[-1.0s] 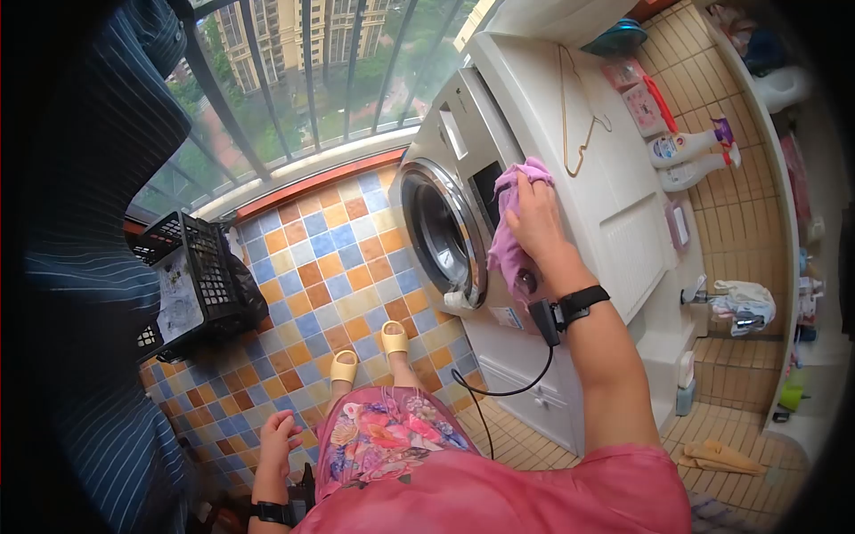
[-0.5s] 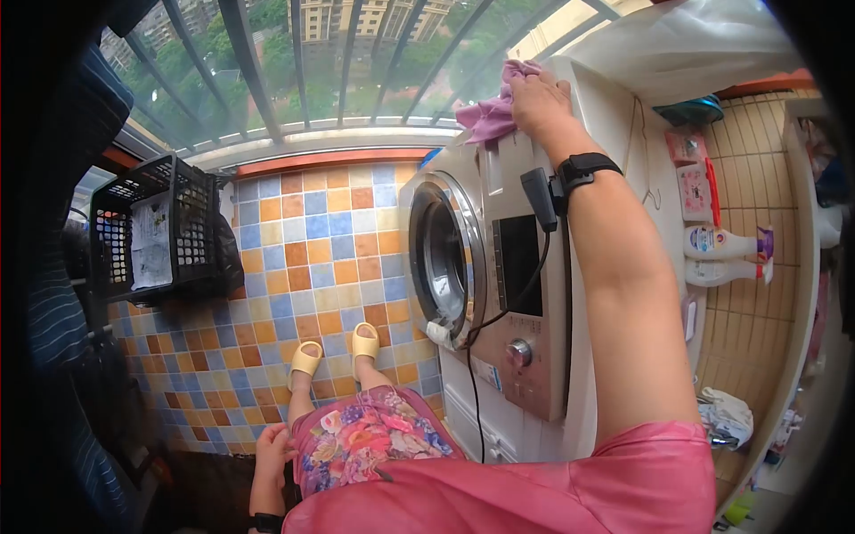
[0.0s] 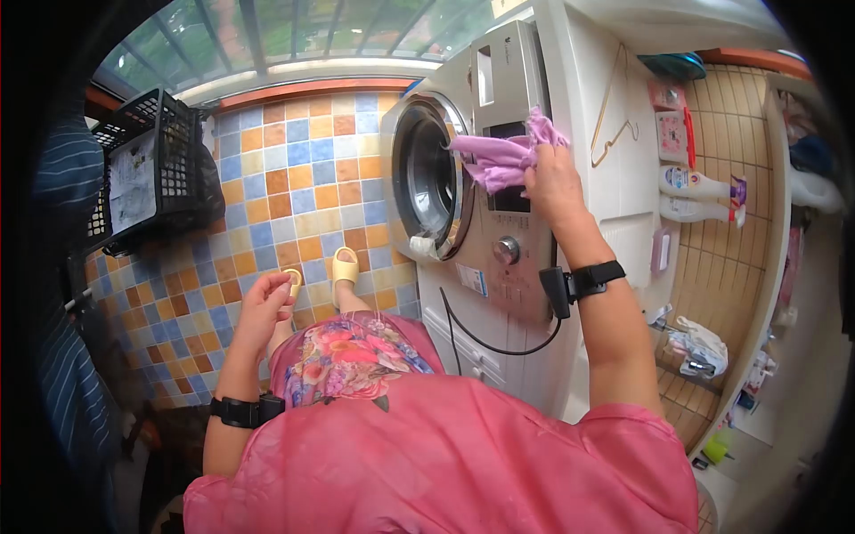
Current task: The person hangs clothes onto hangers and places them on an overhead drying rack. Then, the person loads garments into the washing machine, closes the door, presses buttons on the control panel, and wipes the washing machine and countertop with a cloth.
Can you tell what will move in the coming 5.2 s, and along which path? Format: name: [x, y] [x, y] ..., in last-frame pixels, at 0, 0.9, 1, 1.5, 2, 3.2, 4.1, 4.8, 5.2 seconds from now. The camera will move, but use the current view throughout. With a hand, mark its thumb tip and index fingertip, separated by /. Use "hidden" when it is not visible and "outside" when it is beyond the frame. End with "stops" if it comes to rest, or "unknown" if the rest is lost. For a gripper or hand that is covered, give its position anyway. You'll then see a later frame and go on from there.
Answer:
purple cleaning cloth: [510, 154] [415, 368] [353, 377] [241, 346] [208, 352] [190, 375] [192, 373] [193, 373] [196, 366]
left hand: [284, 280]/[288, 274] [308, 340]/[313, 326] [337, 357]/[341, 334] [232, 309]/[244, 319] [193, 314]/[207, 322] [177, 343]/[187, 349] [178, 342]/[187, 349] [180, 341]/[188, 347] [183, 331]/[195, 338]
right hand: [532, 164]/[542, 154] [418, 365]/[426, 355] [380, 379]/[383, 364] [512, 300]/[515, 307] [518, 294]/[513, 304] [502, 290]/[501, 303] [503, 288]/[500, 302] [504, 288]/[501, 300] [448, 310]/[466, 307]

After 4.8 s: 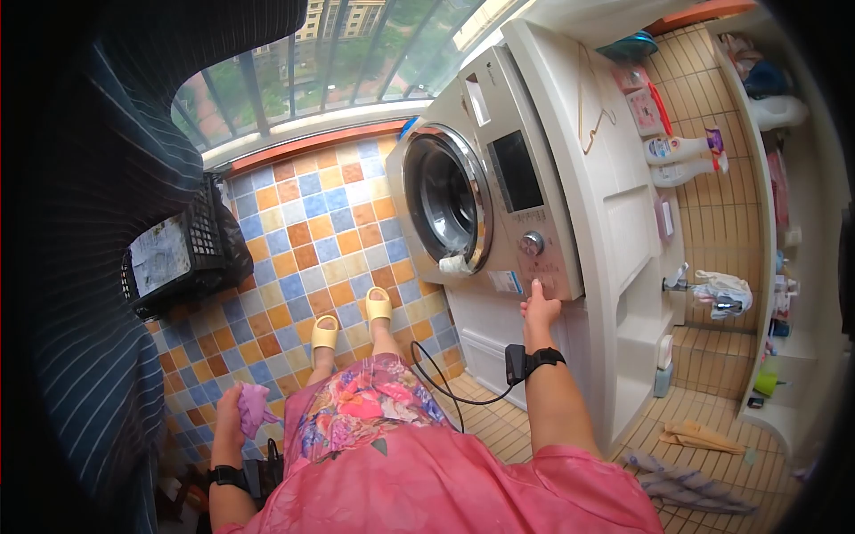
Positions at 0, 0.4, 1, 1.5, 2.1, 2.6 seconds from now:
purple cleaning cloth: [254, 409] [258, 398] [540, 358] [628, 342] [624, 433] [642, 427]
left hand: [237, 378]/[246, 384] [241, 365]/[254, 371] [552, 342]/[542, 317] [577, 334]/[563, 333] [577, 355]/[566, 355] [558, 342]/[543, 341]
right hand: [536, 277]/[536, 290] [492, 308]/[506, 305] [542, 369]/[555, 326] [621, 362]/[622, 357] [628, 439]/[634, 436] [640, 435]/[648, 435]

